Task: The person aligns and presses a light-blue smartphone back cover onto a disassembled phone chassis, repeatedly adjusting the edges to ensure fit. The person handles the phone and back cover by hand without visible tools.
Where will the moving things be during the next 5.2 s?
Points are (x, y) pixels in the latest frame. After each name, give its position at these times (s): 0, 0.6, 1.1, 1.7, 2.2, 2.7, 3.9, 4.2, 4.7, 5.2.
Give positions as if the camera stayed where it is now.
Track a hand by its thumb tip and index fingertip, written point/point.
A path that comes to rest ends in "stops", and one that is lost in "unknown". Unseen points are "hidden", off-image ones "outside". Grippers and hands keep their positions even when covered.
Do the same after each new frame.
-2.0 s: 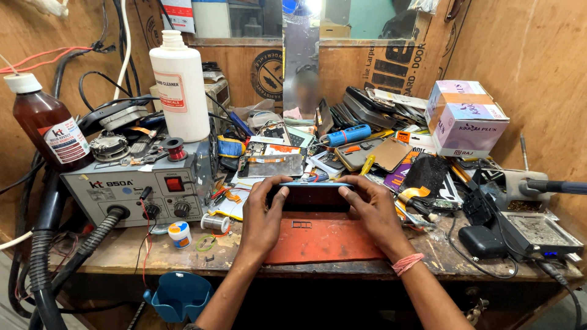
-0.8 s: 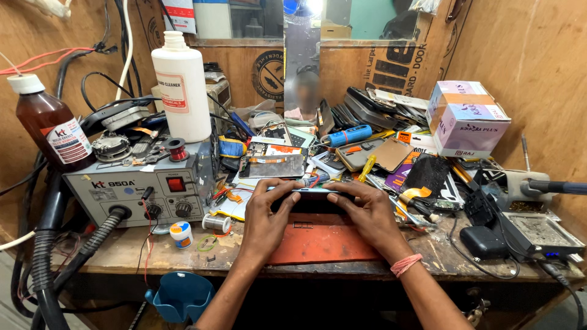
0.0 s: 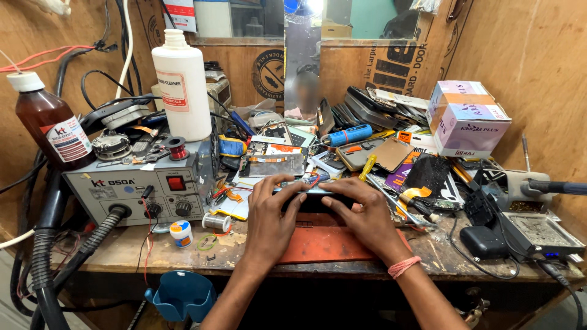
light-blue smartphone: (315, 199) (318, 187) (322, 183) (311, 184) (309, 183) stops
left hand: (304, 197)/(305, 186) (296, 194)/(298, 180) (300, 192)/(299, 174) (308, 206)/(311, 186) (307, 208)/(310, 191) (305, 208)/(311, 191) (305, 210)/(311, 190) (305, 210)/(311, 192) (304, 206)/(305, 186) (301, 203)/(302, 189)
right hand: (325, 203)/(323, 185) (333, 194)/(337, 180) (340, 193)/(343, 175) (331, 203)/(328, 185) (325, 204)/(323, 188) (326, 204)/(322, 190) (320, 208)/(320, 194) (320, 211)/(318, 196) (319, 210)/(320, 196) (323, 209)/(324, 188)

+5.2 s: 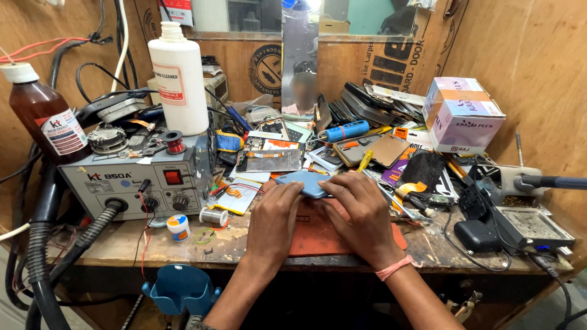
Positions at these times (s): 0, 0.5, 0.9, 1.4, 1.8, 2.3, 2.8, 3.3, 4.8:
light-blue smartphone: (306, 182) (306, 180) (314, 179) (315, 178) (315, 178) (315, 178) (316, 191) stops
left hand: (299, 197)/(300, 184) (297, 200)/(304, 184) (298, 195)/(299, 182) (310, 204)/(311, 189) (306, 205)/(312, 193) (300, 205)/(309, 189) (306, 201)/(306, 183) (311, 201)/(311, 184) (309, 201)/(313, 189)
right hand: (321, 203)/(323, 182) (332, 196)/(328, 178) (330, 196)/(327, 181) (326, 198)/(322, 185) stops

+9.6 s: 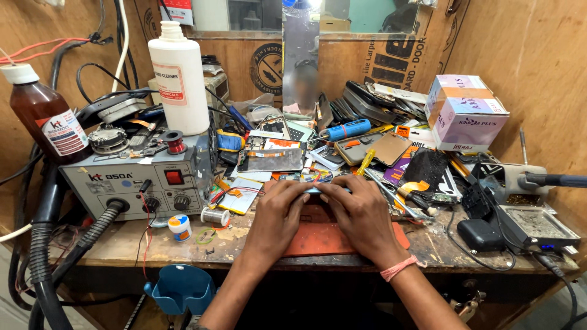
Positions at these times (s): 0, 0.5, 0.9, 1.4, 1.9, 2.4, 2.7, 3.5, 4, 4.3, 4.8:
light-blue smartphone: (313, 192) (314, 194) (311, 193) (316, 194) (327, 186) (325, 176) (327, 182) (322, 198) (320, 200) (319, 201) (307, 195)
left hand: (307, 196)/(311, 183) (307, 199)/(311, 186) (308, 200)/(310, 185) (307, 198)/(300, 178) (304, 200)/(306, 187) (301, 201)/(307, 187) (295, 197)/(297, 181) (312, 199)/(315, 184) (310, 199)/(314, 187) (312, 200)/(316, 188) (299, 190)/(303, 177)
right hand: (327, 199)/(319, 184) (319, 199)/(319, 188) (319, 196)/(320, 185) (324, 201)/(330, 183) (329, 199)/(353, 156) (349, 189)/(360, 159) (340, 187)/(355, 169) (324, 202)/(325, 187) (322, 203)/(326, 190) (322, 200)/(327, 189) (313, 195)/(314, 182)

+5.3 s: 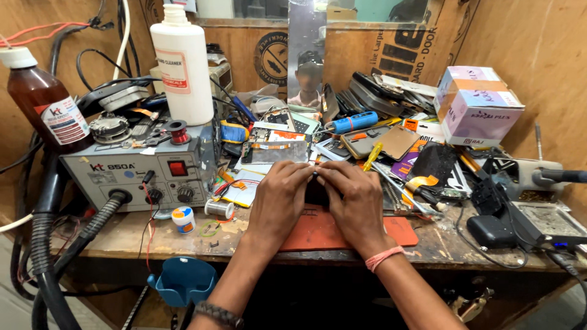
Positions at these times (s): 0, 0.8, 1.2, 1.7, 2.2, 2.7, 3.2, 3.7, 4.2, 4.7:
light-blue smartphone: (315, 188) (311, 187) (309, 189) (313, 186) (311, 184) (311, 187) (335, 164) (336, 171) (328, 186) (332, 199)
left hand: (307, 179)/(314, 166) (303, 177)/(305, 165) (302, 177)/(304, 168) (302, 179)/(303, 167) (300, 175)/(306, 165) (303, 182)/(304, 168) (310, 178)/(311, 163) (323, 183)/(310, 157) (321, 184)/(306, 146) (315, 196)/(310, 173)
right hand: (320, 180)/(317, 170) (312, 177)/(315, 168) (312, 179)/(315, 171) (314, 179)/(321, 170) (315, 178)/(319, 170) (316, 180)/(320, 173) (368, 158)/(371, 154) (349, 167)/(338, 161) (339, 168)/(321, 183) (348, 169)/(322, 181)

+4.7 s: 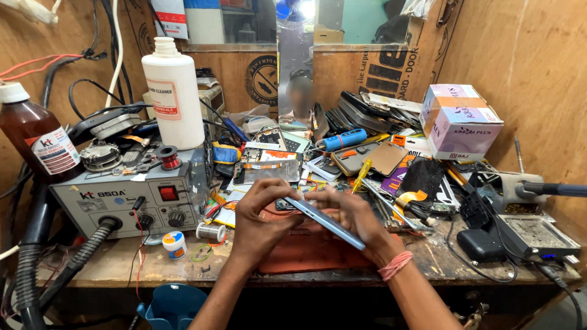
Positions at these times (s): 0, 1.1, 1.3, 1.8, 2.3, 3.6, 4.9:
light-blue smartphone: (321, 220) (307, 206) (310, 201) (301, 198) (303, 196) (313, 196) (316, 193)
left hand: (303, 218)/(298, 195) (296, 210)/(292, 194) (294, 205)/(290, 190) (293, 199)/(293, 182) (297, 203)/(297, 187) (303, 208)/(304, 185) (302, 203)/(305, 183)
right hand: (336, 189)/(311, 202) (307, 212)/(311, 194) (312, 206)/(318, 195) (306, 206)/(306, 187) (309, 207)/(308, 191) (321, 204)/(326, 184) (322, 202)/(329, 191)

